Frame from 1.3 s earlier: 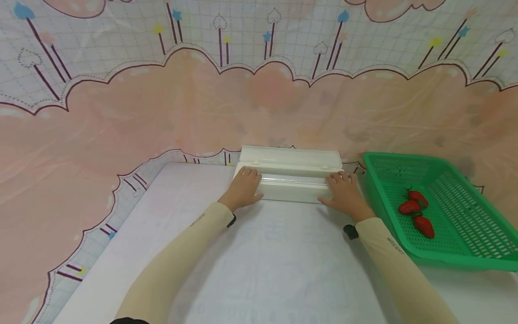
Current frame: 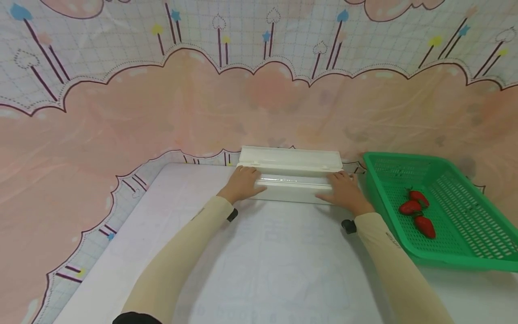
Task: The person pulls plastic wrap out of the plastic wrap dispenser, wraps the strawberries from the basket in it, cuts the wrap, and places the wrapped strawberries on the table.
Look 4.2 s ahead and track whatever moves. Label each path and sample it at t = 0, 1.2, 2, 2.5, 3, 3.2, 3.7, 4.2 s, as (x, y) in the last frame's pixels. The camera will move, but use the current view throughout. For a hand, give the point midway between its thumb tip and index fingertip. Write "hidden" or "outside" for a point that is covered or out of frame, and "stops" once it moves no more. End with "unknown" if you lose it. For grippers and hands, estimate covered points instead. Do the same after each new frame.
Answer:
clear plastic wrap sheet: (292, 181) (291, 179) (292, 177) (292, 177) (292, 176) (292, 175) (292, 172) (292, 169)
left hand: (258, 181) (246, 171) (243, 170) (244, 170) (244, 170) (245, 168) (246, 161) (243, 154)
right hand: (315, 185) (325, 178) (335, 176) (331, 176) (331, 175) (330, 173) (331, 167) (334, 161)

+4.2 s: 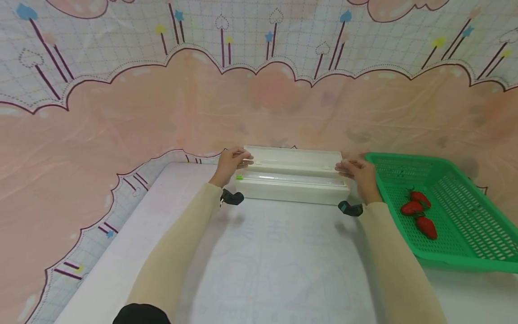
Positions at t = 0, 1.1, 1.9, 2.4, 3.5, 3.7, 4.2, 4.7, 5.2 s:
clear plastic wrap sheet: (294, 169) (295, 161) (297, 154) (298, 151) (293, 192) (294, 201) (291, 214) (290, 221) (290, 221)
left hand: (245, 154) (242, 136) (241, 121) (239, 113) (230, 199) (233, 216) (232, 239) (230, 253) (226, 256)
right hand: (336, 161) (343, 142) (348, 126) (353, 118) (354, 199) (347, 215) (336, 240) (335, 263) (341, 273)

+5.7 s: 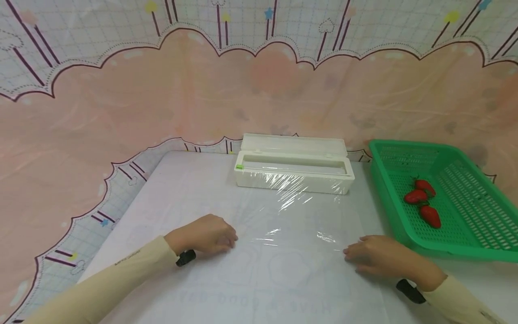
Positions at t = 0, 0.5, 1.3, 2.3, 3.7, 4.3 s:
left hand: (226, 248) (227, 240) (230, 210) (234, 167) stops
right hand: (345, 263) (345, 253) (338, 239) (387, 144) (418, 183) (412, 191)

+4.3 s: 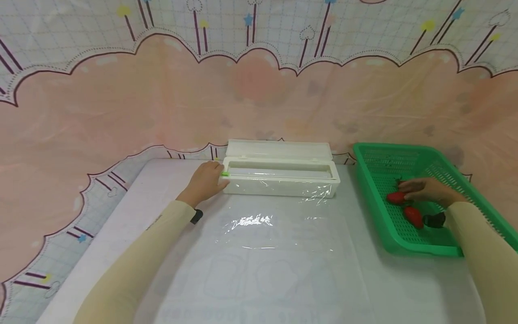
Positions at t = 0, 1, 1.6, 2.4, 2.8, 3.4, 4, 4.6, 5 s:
red strawberry: (397, 198) (391, 203) (390, 202) (387, 192) (391, 189) (392, 182) (393, 172) (365, 166) (334, 176)
right hand: (395, 193) (379, 198) (375, 198) (380, 189) (383, 184) (386, 179) (388, 168) (359, 162) (328, 172)

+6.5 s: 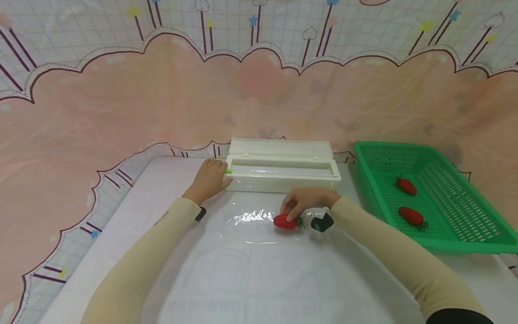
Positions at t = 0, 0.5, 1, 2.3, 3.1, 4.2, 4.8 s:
right hand: (279, 219) (279, 221) (275, 222) (274, 222) (277, 214) (307, 215) (316, 235)

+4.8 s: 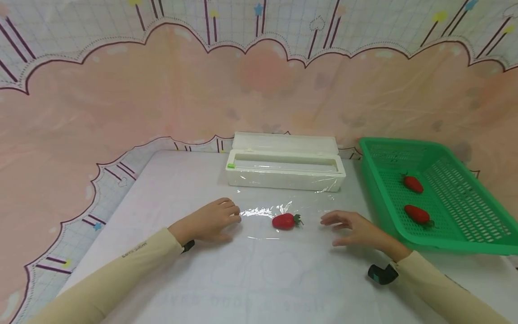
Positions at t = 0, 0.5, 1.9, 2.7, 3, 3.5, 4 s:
clear plastic wrap sheet: (283, 212) (283, 212) (283, 210) (284, 204) stops
left hand: (231, 229) (226, 235) (224, 223) (227, 209) (228, 209) (228, 211) (250, 208)
right hand: (320, 232) (327, 243) (330, 236) (331, 216) (329, 213) (326, 215) (324, 212)

